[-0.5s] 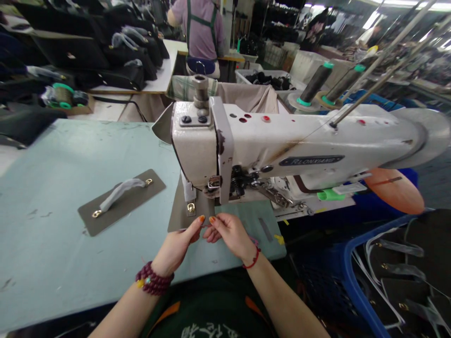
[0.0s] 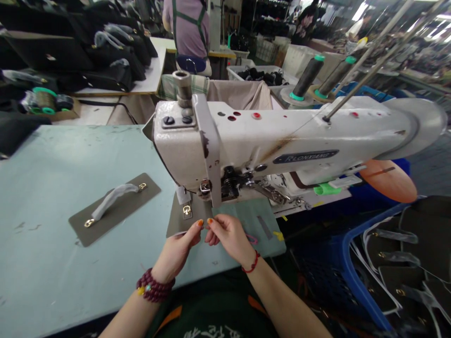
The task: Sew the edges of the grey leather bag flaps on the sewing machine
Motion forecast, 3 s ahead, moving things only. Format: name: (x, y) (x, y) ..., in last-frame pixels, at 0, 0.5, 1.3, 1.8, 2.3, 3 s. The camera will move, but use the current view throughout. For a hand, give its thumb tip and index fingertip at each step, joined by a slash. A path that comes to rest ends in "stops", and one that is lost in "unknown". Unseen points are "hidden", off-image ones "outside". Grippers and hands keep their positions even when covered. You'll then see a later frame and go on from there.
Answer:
grey leather flap with wrapped handle: (187, 208) (185, 202) (181, 199) (173, 200) (173, 211) (160, 217)
left hand: (201, 222)/(201, 237) (201, 209)/(204, 217) (199, 198)/(196, 211) (198, 203)/(205, 213) (182, 239)/(181, 226) (192, 221)/(196, 196)
right hand: (207, 218)/(207, 231) (205, 203)/(204, 217) (204, 206)/(199, 217) (205, 218)/(202, 229) (213, 206)/(210, 217) (204, 201)/(202, 215)

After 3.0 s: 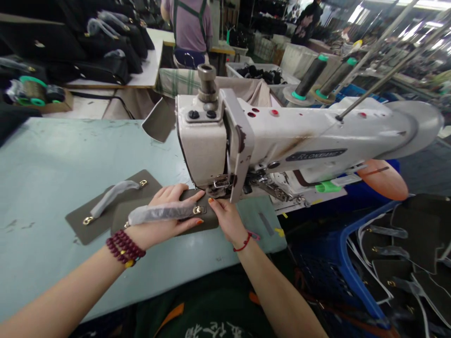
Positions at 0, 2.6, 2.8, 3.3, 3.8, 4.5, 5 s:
grey leather flap with wrapped handle: (166, 214) (159, 203) (160, 206) (159, 212) (179, 243) (179, 245) (215, 252)
left hand: (198, 218)/(202, 193) (206, 198)/(202, 209) (206, 198)/(199, 210) (207, 190)/(202, 208) (215, 199)/(217, 203) (209, 195)/(204, 189) (213, 196)/(214, 189)
right hand: (209, 198)/(207, 212) (211, 201)/(205, 211) (211, 208)/(206, 218) (211, 214)/(205, 224) (219, 207)/(217, 219) (200, 198)/(199, 214) (210, 201)/(211, 214)

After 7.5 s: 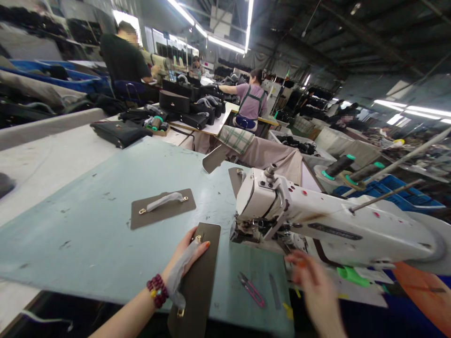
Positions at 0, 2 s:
grey leather flap with wrapped handle: (195, 279) (224, 199)
grey leather flap with wrapped handle: (163, 207) (195, 266)
left hand: (208, 242)/(203, 228) (186, 297)/(182, 267)

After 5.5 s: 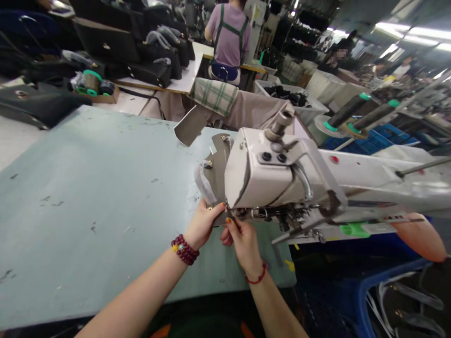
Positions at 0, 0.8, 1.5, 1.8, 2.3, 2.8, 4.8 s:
grey leather flap with wrapped handle: (217, 183) (214, 209) (212, 210) (213, 209) (204, 191) (196, 191) (190, 225)
pink thread snips: (259, 260) (259, 260) (259, 260) (259, 260) (259, 260) (259, 260) (212, 211)
left hand: (227, 203)/(222, 196) (228, 213)/(225, 216) (229, 217)/(227, 217) (229, 215)/(227, 215) (229, 211)/(227, 207) (226, 214)/(221, 219) (180, 201)/(180, 196)
right hand: (228, 217)/(223, 236) (229, 216)/(220, 230) (229, 215)/(220, 226) (229, 217)/(220, 227) (225, 230)/(215, 237) (225, 238)/(216, 246) (216, 218)/(217, 220)

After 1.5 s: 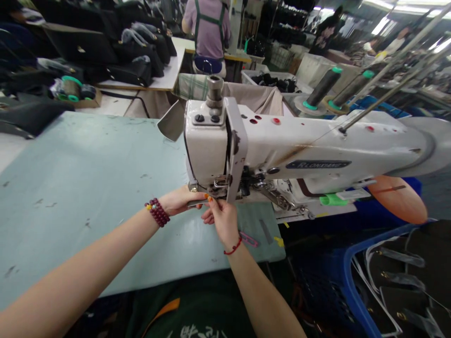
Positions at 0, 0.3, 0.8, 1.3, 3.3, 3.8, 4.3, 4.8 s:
grey leather flap with wrapped handle: hidden hidden hidden hidden (109, 195) (102, 189) (198, 93) hidden
grey leather flap with wrapped handle: (197, 195) (198, 195) (187, 178) (179, 179) (176, 210) (176, 210) (176, 210) (177, 206)
pink thread snips: (248, 238) (248, 238) (248, 238) (248, 238) (193, 193) (193, 192) (244, 230) (252, 236)
left hand: (210, 197)/(209, 198) (210, 196)/(209, 197) (209, 192)/(209, 190) (208, 195)/(204, 201) (159, 186)/(162, 184) (157, 185)/(154, 179) (189, 131)/(191, 125) (195, 225)/(189, 205)
right hand: (210, 196)/(204, 208) (210, 198)/(204, 209) (207, 210)/(200, 219) (207, 217)/(202, 226) (197, 200)/(199, 202) (196, 200)/(199, 201) (246, 233)/(242, 235) (217, 213)/(213, 209)

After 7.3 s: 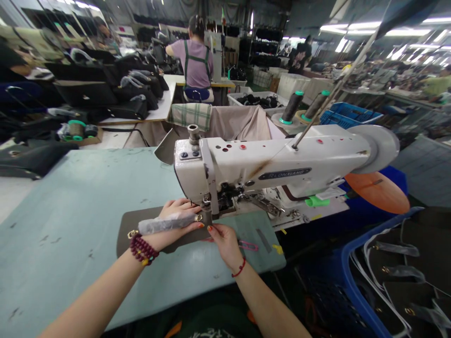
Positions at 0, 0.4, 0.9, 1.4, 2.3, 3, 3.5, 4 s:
grey leather flap with wrapped handle: (166, 230) (165, 228) (165, 221) (172, 221) (171, 226) (175, 223) (173, 220) (180, 242)
left hand: (202, 224)/(202, 215) (203, 221)/(202, 215) (200, 208)/(202, 205) (192, 221)/(192, 218) (203, 214)/(198, 231) (204, 211)/(197, 225) (202, 207)/(197, 222) unknown
right hand: (208, 227)/(201, 230) (208, 225)/(202, 229) (207, 214)/(203, 222) (206, 209)/(205, 226) (207, 216)/(207, 224) (207, 212)/(205, 223) (209, 224)/(208, 233) (211, 230)/(210, 237)

